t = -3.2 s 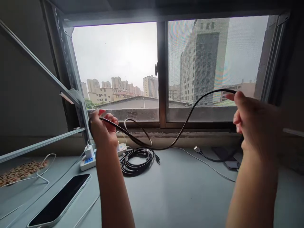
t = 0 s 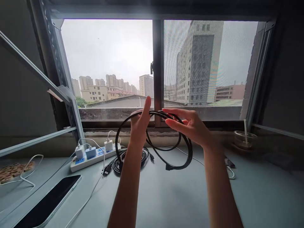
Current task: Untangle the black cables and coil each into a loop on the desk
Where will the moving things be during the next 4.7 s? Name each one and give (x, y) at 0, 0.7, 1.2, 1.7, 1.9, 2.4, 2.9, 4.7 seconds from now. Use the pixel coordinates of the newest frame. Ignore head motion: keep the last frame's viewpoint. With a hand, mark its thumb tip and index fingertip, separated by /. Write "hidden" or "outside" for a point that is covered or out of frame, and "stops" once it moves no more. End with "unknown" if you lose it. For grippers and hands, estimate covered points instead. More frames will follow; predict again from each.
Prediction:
black HDMI cable: (161, 133) (187, 129) (186, 118) (171, 119) (182, 116) (173, 120) (198, 107) (156, 119)
left hand: (151, 99)/(145, 119) (172, 111)/(174, 124) (172, 112)/(164, 104) (153, 108)/(146, 123) (161, 109)/(152, 123) (154, 109)/(146, 122) (175, 118)/(177, 129) (130, 98)/(137, 120)
right hand: (166, 121)/(162, 110) (194, 106)/(193, 101) (193, 104)/(195, 94) (177, 111)/(181, 100) (191, 101)/(189, 100) (180, 107)/(182, 100) (211, 97)/(209, 88) (167, 108)/(167, 96)

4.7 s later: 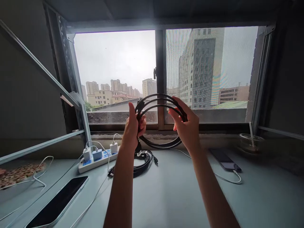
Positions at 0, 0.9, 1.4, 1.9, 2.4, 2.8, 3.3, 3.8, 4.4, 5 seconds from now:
black HDMI cable: (161, 122) (174, 133) (174, 135) (175, 137) (179, 139) (176, 129) (177, 126) (171, 146) (176, 161) (172, 160)
left hand: (136, 102)/(143, 122) (160, 109)/(157, 116) (162, 110)/(163, 119) (172, 113)/(166, 129) (166, 109)/(170, 116) (170, 124)/(169, 131) (162, 115)/(160, 129) (163, 142)/(162, 139) (164, 156)/(167, 152) (184, 170)/(178, 168)
right hand: (170, 110)/(171, 100) (178, 111)/(175, 107) (179, 111)/(179, 102) (175, 117)/(175, 117) (171, 121)/(172, 118) (183, 108)/(184, 105) (175, 112)/(177, 106) (177, 126)/(178, 128) (180, 149)/(182, 148) (179, 149)/(180, 149)

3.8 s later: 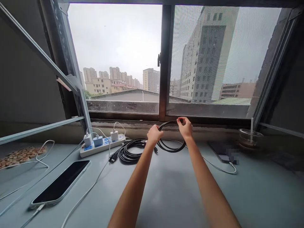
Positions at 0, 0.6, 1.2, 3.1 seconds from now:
black HDMI cable: (171, 136) (174, 151) (170, 150) hidden
left hand: (163, 133)/(162, 130) (163, 146)/(165, 142) (182, 159)/(176, 158) (149, 151)/(153, 149)
right hand: (178, 118)/(179, 119) (178, 140)/(180, 140) (177, 140)/(179, 140) unknown

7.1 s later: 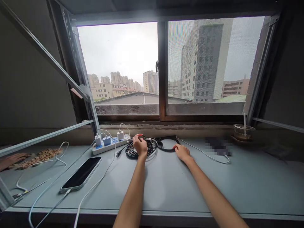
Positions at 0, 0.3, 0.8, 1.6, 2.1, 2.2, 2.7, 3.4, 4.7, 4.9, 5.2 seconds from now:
black HDMI cable: (143, 144) (150, 140) (162, 143) (171, 154) (167, 154) (169, 145) (161, 106) (167, 113) (174, 117) (166, 119) (163, 116)
left hand: (140, 140)/(142, 136) (156, 136)/(160, 134) (181, 149)/(185, 142) (184, 154)/(176, 161) (181, 156)/(179, 162) (178, 141)/(176, 153) (160, 95)/(163, 110) (138, 104)/(141, 112) (166, 110)/(165, 112) (153, 104)/(152, 104) (141, 96)/(142, 96)
right hand: (173, 150)/(175, 149) (173, 148)/(175, 148) (175, 136)/(174, 137) (182, 143)/(184, 143) (177, 138)/(176, 142) (178, 133)/(176, 138) (176, 117)/(174, 117) (212, 104)/(211, 104) (180, 107)/(178, 107) (188, 108)/(188, 107) (186, 110)/(183, 114)

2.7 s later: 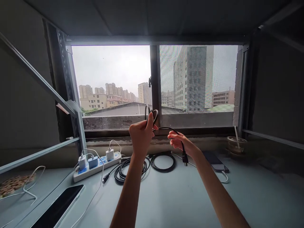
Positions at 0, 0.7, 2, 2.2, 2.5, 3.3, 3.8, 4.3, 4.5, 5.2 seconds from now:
black HDMI cable: (156, 125) (163, 130) (169, 135) (162, 137) (158, 134) (161, 132) (157, 128) (159, 132) (160, 133) (166, 138)
left hand: (154, 115)/(157, 131) (132, 121)/(135, 130) (161, 127)/(160, 129) (148, 122)/(146, 122) (135, 115)/(136, 114) (143, 116)/(135, 109) (124, 115)/(126, 114) (133, 115)/(137, 111) (145, 114)/(150, 114) (159, 123)/(163, 134)
right hand: (172, 136)/(170, 135) (206, 120)/(205, 120) (176, 126)/(173, 125) (183, 125)/(183, 123) (181, 126)/(179, 130) (184, 119)/(185, 116) (193, 119)/(191, 116) (172, 127)/(171, 122) (178, 121)/(176, 114) (173, 122)/(171, 122)

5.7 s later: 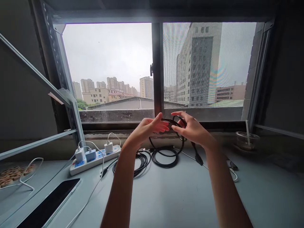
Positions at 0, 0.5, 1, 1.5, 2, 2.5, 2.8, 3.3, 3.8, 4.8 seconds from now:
black HDMI cable: (169, 134) (176, 130) (176, 141) (168, 126) (173, 119) (173, 140) (168, 132) (164, 125) (164, 123) (168, 132)
left hand: (167, 113)/(172, 126) (173, 129)/(171, 105) (169, 128)/(175, 122) (155, 115)/(153, 124) (160, 115)/(152, 126) (176, 124)/(161, 133) (162, 111)/(146, 125) (151, 104)/(142, 122) (151, 106)/(149, 117) (170, 122)/(165, 116)
right hand: (173, 127)/(171, 116) (175, 125)/(173, 106) (170, 129)/(164, 121) (170, 114)/(173, 103) (180, 105)/(177, 111) (173, 121)/(172, 122) (174, 118)/(178, 110) (171, 114)/(175, 122) (171, 109)/(170, 124) (175, 120)/(171, 115)

